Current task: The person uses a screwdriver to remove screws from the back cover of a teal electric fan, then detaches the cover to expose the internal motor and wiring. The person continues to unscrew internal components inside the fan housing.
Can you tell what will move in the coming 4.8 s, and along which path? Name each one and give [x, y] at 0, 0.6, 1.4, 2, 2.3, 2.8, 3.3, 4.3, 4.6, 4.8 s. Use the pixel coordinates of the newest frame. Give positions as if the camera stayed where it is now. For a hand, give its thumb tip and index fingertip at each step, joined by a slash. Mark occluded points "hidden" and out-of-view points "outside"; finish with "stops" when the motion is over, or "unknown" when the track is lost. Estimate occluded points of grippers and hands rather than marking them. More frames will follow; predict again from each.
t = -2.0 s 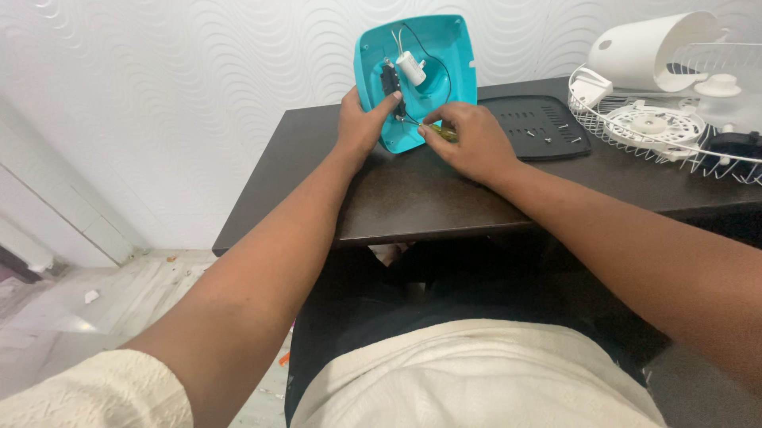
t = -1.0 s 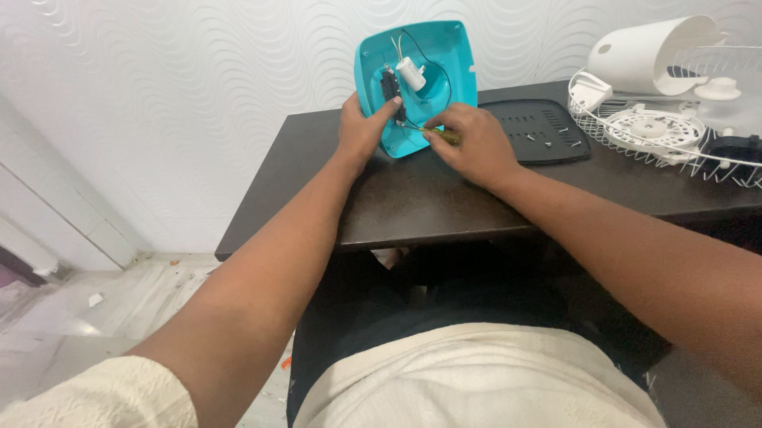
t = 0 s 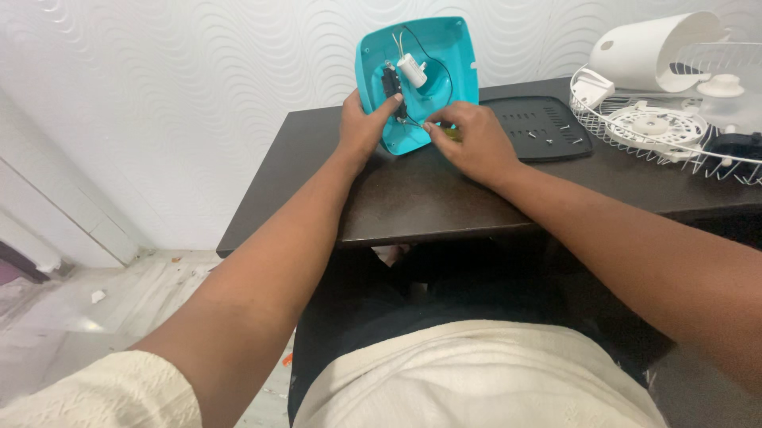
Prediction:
small yellow-handled screwdriver: [438, 130] [434, 132] [427, 117] [414, 124] stops
right hand: [428, 132]/[428, 124] [433, 142]/[428, 126] [413, 132]/[425, 121] [407, 126]/[411, 121] [411, 131]/[413, 121] [409, 130]/[413, 122] [410, 132]/[413, 123] [405, 132]/[415, 119] [410, 130]/[413, 121] [412, 129]/[416, 120]

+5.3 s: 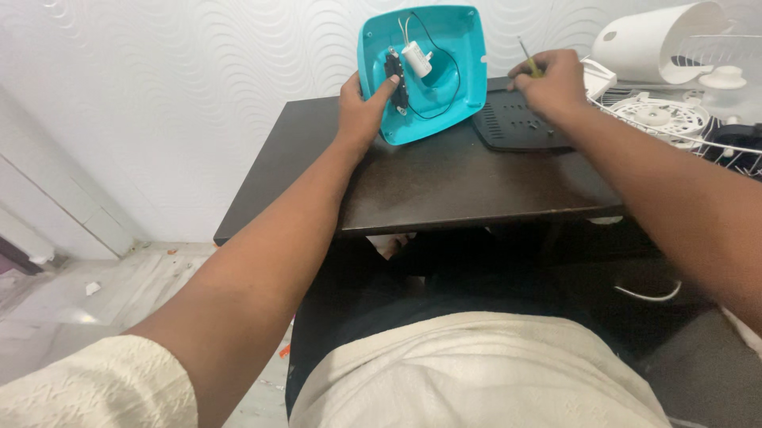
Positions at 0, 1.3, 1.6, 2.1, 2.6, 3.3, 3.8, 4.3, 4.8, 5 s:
teal plastic fan base: [423, 74] [421, 67] [410, 66] [405, 62] [397, 61] [396, 63] [405, 66] [409, 67] [402, 61] [398, 62]
small yellow-handled screwdriver: [532, 63] [457, 98] [420, 134] [426, 129] [423, 132] [438, 122] [419, 119] [425, 115] [402, 99] [396, 97]
left hand: [394, 79]/[390, 74] [391, 75]/[386, 72] [378, 76]/[369, 78] [353, 66]/[339, 60] [352, 106]/[331, 64] [368, 86]/[367, 88] [385, 99]/[379, 88] stops
right hand: [513, 83]/[511, 78] [449, 112]/[453, 107] [407, 149]/[408, 132] [402, 135]/[423, 116] [409, 140]/[425, 128] [433, 130]/[450, 107] [421, 127]/[419, 113] [417, 121]/[414, 111] [404, 103]/[421, 97] [400, 105]/[417, 95]

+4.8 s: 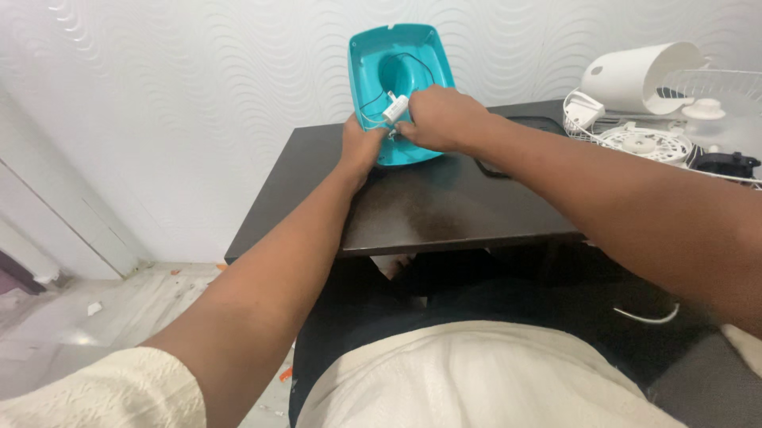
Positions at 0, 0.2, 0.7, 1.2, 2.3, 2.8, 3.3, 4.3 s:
right hand: [404, 133]/[420, 126] [400, 134]/[417, 125] [397, 137]/[410, 127] [399, 136]/[402, 126] [402, 138]/[410, 133] [404, 138]/[410, 131] [407, 140]/[411, 134] [392, 143]/[399, 133]

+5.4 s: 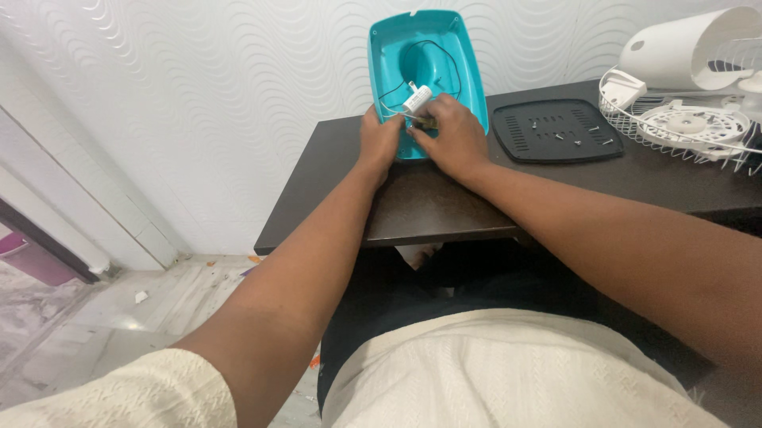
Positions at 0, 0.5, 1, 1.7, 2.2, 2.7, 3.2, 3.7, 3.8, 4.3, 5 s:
teal plastic fan base: [427, 83] [427, 83] [426, 81] [428, 84] [427, 87] [424, 85] [427, 84] [422, 83] [421, 85] [404, 86] [405, 82]
small yellow-handled screwdriver: [423, 120] [425, 124] [424, 122] [425, 127] [449, 114] [561, 73] [543, 109] [515, 85] [491, 99] [454, 141] [448, 155]
left hand: [399, 117]/[399, 105] [398, 115]/[400, 107] [397, 114]/[398, 106] [398, 115]/[399, 107] [395, 116]/[395, 106] [394, 115]/[394, 104] [393, 114]/[391, 103] [392, 116]/[391, 107] [390, 116]/[387, 107] [370, 125]/[337, 99] [392, 107]/[365, 100]
right hand: [413, 132]/[420, 123] [412, 132]/[417, 122] [412, 131]/[418, 121] [410, 130]/[421, 125] [435, 122]/[445, 118] [550, 101]/[547, 93] [553, 121]/[542, 110] [510, 103]/[496, 91] [490, 118]/[473, 100] [456, 149]/[451, 127] [448, 164]/[432, 147]

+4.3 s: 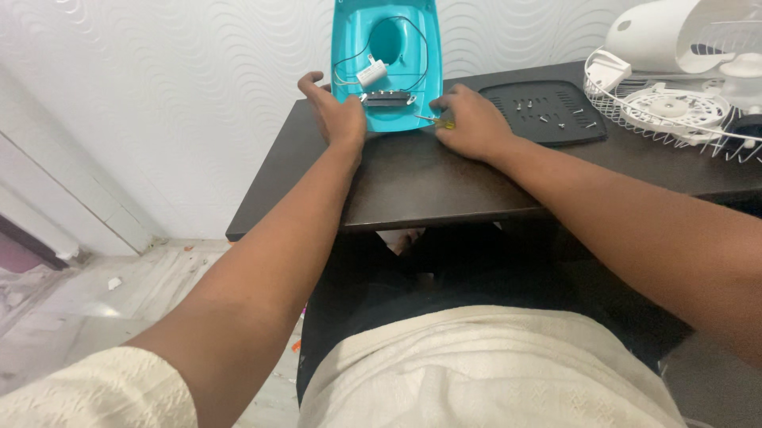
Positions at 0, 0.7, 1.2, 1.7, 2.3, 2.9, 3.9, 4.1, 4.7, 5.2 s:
small yellow-handled screwdriver: [438, 121] [431, 136] [452, 101] [435, 130] [432, 145] [438, 133] [427, 59] stops
left hand: [351, 103]/[317, 74] [374, 84]/[347, 77] [356, 65]/[312, 51] [367, 87]/[332, 17] [394, 96]/[375, 49] [387, 91]/[367, 42] [393, 89]/[382, 49] [395, 88]/[385, 52] [396, 87]/[388, 56] [397, 87]/[388, 60]
right hand: [441, 130]/[436, 107] [432, 146]/[415, 127] [443, 111]/[435, 77] [428, 140]/[418, 112] [410, 152]/[409, 124] [420, 137]/[425, 121] [427, 60]/[434, 56] [425, 61]/[433, 58] [425, 62]/[433, 56] [420, 61]/[424, 55]

